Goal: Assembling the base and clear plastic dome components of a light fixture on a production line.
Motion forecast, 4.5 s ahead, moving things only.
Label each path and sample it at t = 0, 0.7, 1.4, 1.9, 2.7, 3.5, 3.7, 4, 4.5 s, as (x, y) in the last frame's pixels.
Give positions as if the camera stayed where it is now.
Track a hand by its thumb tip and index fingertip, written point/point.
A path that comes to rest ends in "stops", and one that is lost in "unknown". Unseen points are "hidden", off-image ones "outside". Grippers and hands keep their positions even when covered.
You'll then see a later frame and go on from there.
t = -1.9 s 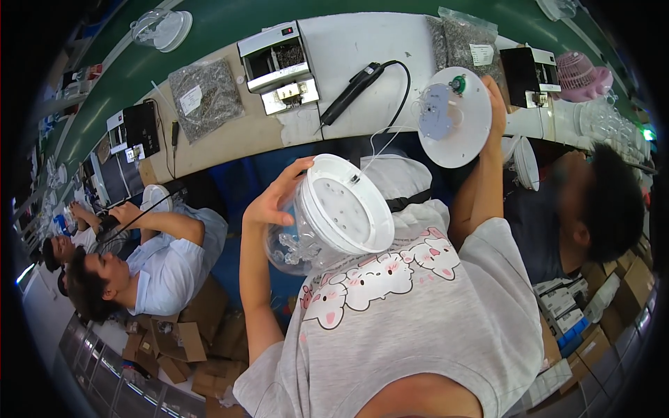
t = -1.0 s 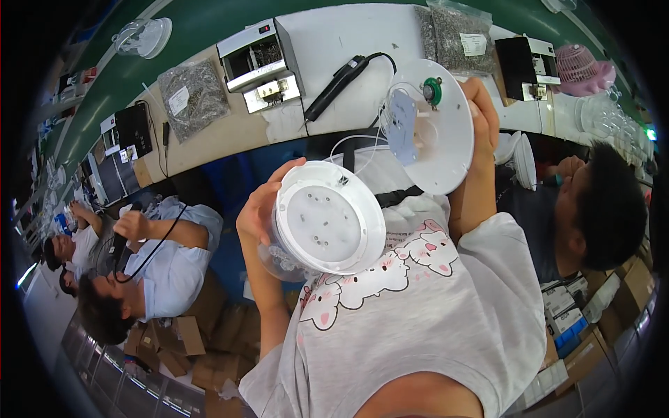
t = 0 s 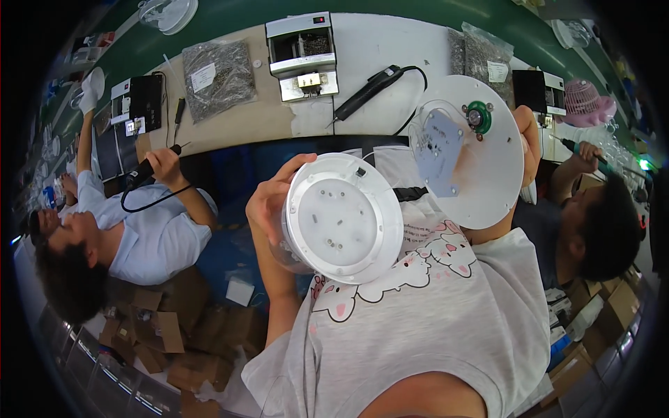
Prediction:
clear plastic dome with white rim: (338, 219) (313, 213) (312, 218) (305, 218) (289, 229) (267, 221) (287, 211) (294, 200) (307, 177)
white round base with circuit board: (467, 153) (444, 146) (436, 162) (412, 181) (399, 162) (401, 117) (407, 118) (410, 113) (388, 133)
left hand: (277, 250)/(287, 187) (255, 244)/(265, 177) (251, 245)/(260, 186) (254, 249)/(257, 187) (250, 244)/(267, 170) (230, 247)/(223, 188) (229, 210)/(239, 163) (237, 212)/(250, 156) (252, 161)/(287, 123)
right hand: (506, 127)/(497, 138) (487, 119)/(471, 123) (472, 141)/(462, 145) (435, 169)/(425, 169) (417, 153)/(413, 158) (413, 94)/(407, 99) (420, 87)/(414, 92) (427, 91)/(422, 98) (408, 113)/(402, 116)

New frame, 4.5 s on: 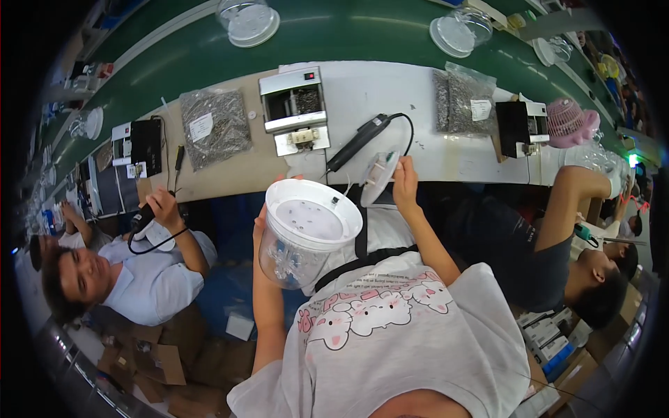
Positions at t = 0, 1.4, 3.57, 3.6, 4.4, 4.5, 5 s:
clear plastic dome with white rim: (306, 230) (364, 186) (344, 198) stops
white round base with circuit board: (379, 178) (396, 153) (396, 153) (396, 153) hidden hidden hidden
left hand: (257, 218)/(286, 178) (347, 172)/(344, 133) (357, 203)/(331, 160) (357, 201)/(330, 161) (361, 195)/(330, 166) (362, 192)/(333, 167) (365, 193)/(334, 170)
right hand: (398, 162)/(393, 165) (405, 187)/(401, 181) (379, 181)/(370, 179) (380, 177)/(370, 177) (386, 170)/(372, 176) (389, 167)/(374, 173) (393, 165)/(374, 167)

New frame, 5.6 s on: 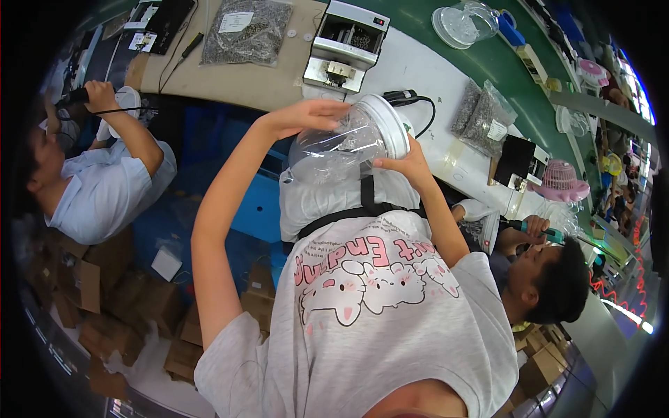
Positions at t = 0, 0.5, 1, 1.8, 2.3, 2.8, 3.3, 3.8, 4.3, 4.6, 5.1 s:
clear plastic dome with white rim: (350, 143) (378, 152) (392, 157) (406, 148) (409, 141) (413, 139) (407, 137) (408, 137) (404, 138) (403, 137) (391, 143)
left hand: (339, 120)/(348, 111) (348, 111)/(351, 105) (358, 121)/(369, 126) (372, 112)/(386, 124) (361, 108)/(383, 119) (359, 106)/(383, 116) (359, 107)/(382, 115) (358, 107)/(382, 115) (355, 105)/(379, 112) (353, 103)/(376, 110) (344, 101)/(369, 110)
right hand: (376, 162)/(380, 129) (416, 146)/(400, 123) (421, 138)/(405, 127) (429, 187)/(457, 152) (446, 165)/(457, 142) (453, 163)/(465, 138) (444, 164)/(455, 135) (449, 160)/(457, 132) (447, 149)/(452, 127) (444, 147)/(450, 124) (427, 184)/(438, 150)

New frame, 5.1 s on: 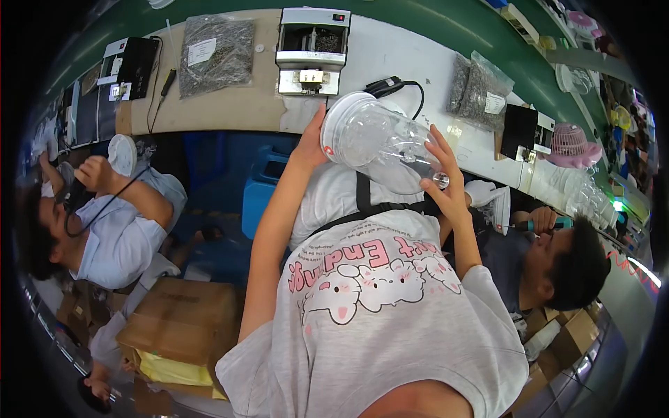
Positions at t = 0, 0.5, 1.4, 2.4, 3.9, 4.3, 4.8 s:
clear plastic dome with white rim: (378, 142) (379, 140) (373, 139) (373, 125) (372, 134) stops
right hand: (420, 181)/(425, 143) (415, 173)/(423, 136) (408, 176)/(412, 138) (406, 178)/(415, 140) (402, 186)/(420, 138) (418, 165)/(429, 130) (403, 181)/(428, 134)

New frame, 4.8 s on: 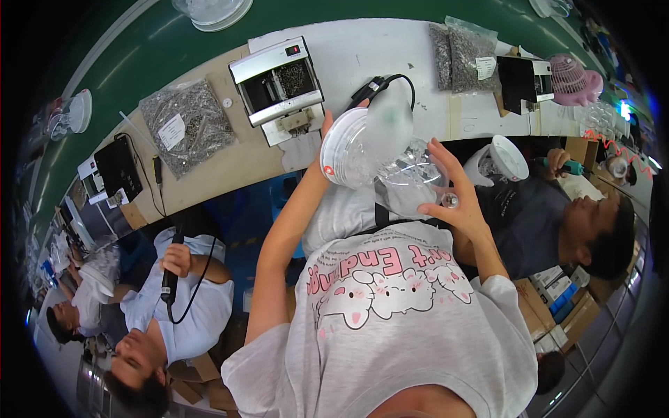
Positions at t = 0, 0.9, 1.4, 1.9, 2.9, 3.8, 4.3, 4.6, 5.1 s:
clear plastic dome with white rim: (382, 160) (380, 158) (380, 157) (378, 151) (360, 165) (340, 165) (323, 167) (337, 177) (339, 184)
left hand: (324, 105)/(369, 102) (338, 103)/(375, 107) (339, 107)/(371, 102) (332, 102)/(365, 101) (330, 111)/(362, 110) (298, 153)/(301, 141) (284, 157)/(295, 144) (304, 152)/(303, 135) (310, 155)/(307, 135)
right hand: (421, 209)/(432, 148) (428, 178)/(431, 132) (427, 171)/(428, 131) (423, 169)/(424, 111) (377, 129)/(370, 117) (362, 131)/(356, 130) (349, 134)/(345, 133) (375, 143)/(367, 139) (383, 124)/(386, 113)

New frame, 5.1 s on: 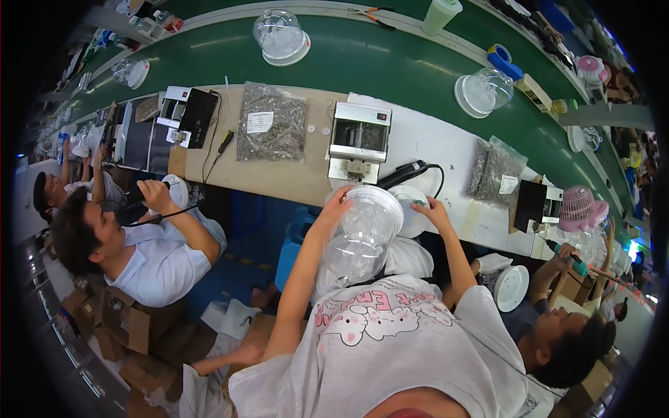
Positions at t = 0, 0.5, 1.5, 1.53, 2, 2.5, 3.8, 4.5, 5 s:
clear plastic dome with white rim: (363, 233) (359, 241) (355, 276) (355, 276) (321, 269) (303, 226) (280, 153) (276, 138) (277, 137)
white round base with circuit board: (408, 211) (420, 218) (430, 248) (427, 244) (318, 207) (309, 180) (303, 194) stops
left hand: (353, 200)/(356, 185) (351, 211)/(354, 194) (340, 251)/(359, 230) (338, 252)/(357, 229) (289, 250)/(295, 227) (270, 197)/(281, 187) (262, 174)/(255, 162) (249, 153)/(255, 142) (243, 152)/(258, 142)
right hand: (413, 205)/(419, 199) (430, 209)/(427, 205) (453, 237)/(450, 233) (452, 235)/(449, 231) (331, 205)/(331, 203) (334, 182)/(328, 182) (304, 152)/(299, 117) (299, 116)/(291, 87) (307, 116)/(303, 96)

